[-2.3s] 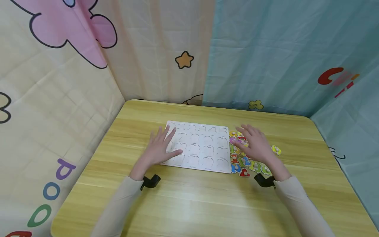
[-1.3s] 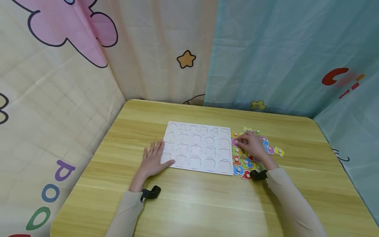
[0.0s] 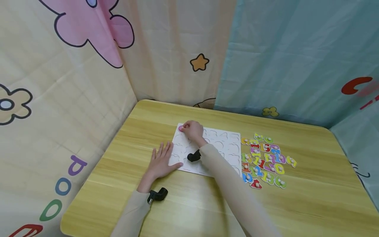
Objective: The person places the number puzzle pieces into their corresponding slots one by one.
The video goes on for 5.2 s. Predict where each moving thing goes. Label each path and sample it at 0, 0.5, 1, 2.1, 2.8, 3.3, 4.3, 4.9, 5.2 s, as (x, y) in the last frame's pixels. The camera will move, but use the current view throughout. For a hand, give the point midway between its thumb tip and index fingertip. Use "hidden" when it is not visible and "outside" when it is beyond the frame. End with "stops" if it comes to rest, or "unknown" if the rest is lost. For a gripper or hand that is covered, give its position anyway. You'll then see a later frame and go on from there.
orange number 1 piece: (246, 167) (246, 167) (246, 167) (245, 165) (226, 154) (194, 132) (191, 130) stops
right hand: (180, 128) (180, 127) (196, 136) (244, 167) (224, 154) (192, 131) (189, 129) (190, 130) (198, 132)

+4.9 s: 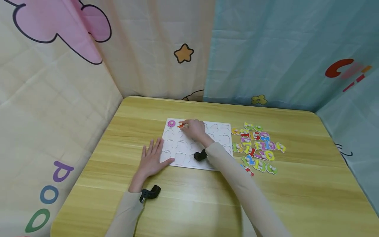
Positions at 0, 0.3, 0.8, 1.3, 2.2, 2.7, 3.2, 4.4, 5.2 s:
blue number 2 piece: (243, 167) (243, 167) (243, 167) (243, 167) (243, 167) (237, 166) (236, 159) (192, 126) (192, 125)
right hand: (179, 125) (187, 127) (232, 125) (246, 150) (247, 166) (239, 169) (237, 160) (191, 126) (191, 125)

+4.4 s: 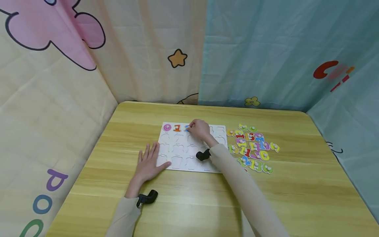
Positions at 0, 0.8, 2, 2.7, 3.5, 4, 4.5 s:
green number 3 piece: (267, 169) (267, 169) hidden (266, 168) (252, 148) (203, 133) (197, 129)
right hand: (187, 129) (187, 128) (257, 160) (269, 172) (249, 153) (204, 133) (199, 130)

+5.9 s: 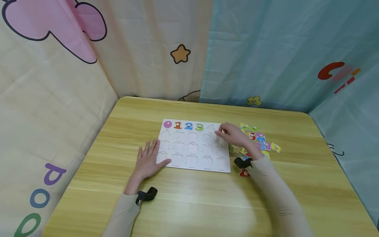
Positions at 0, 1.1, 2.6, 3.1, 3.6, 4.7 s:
red number 4 piece: (244, 173) (243, 172) (211, 128) stops
right hand: (217, 135) (244, 174) (210, 129) (208, 128) (208, 128) (220, 125)

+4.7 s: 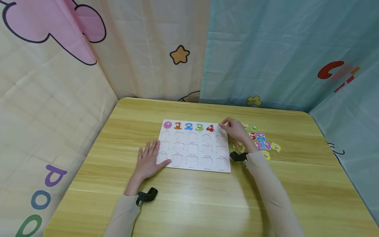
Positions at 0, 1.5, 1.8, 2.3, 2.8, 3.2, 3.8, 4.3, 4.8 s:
yellow number 5 piece: (276, 147) (276, 147) (276, 147) (276, 147) (276, 147) (275, 145) (274, 144) (216, 131) (220, 129)
right hand: (220, 125) (263, 146) (266, 149) (268, 154) (271, 155) (279, 149) (277, 146) (218, 133) (220, 129)

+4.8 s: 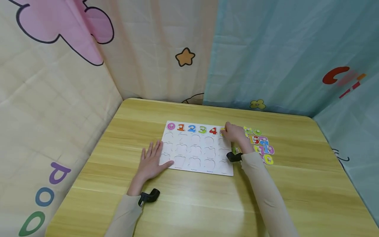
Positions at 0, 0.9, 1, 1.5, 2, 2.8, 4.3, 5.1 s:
green number 6 piece: (257, 132) (257, 132) (257, 132) (257, 132) (257, 132) (258, 133) (168, 136) (169, 136)
right hand: (223, 132) (223, 132) (224, 132) (237, 128) (255, 128) (258, 132) (166, 132) (174, 141)

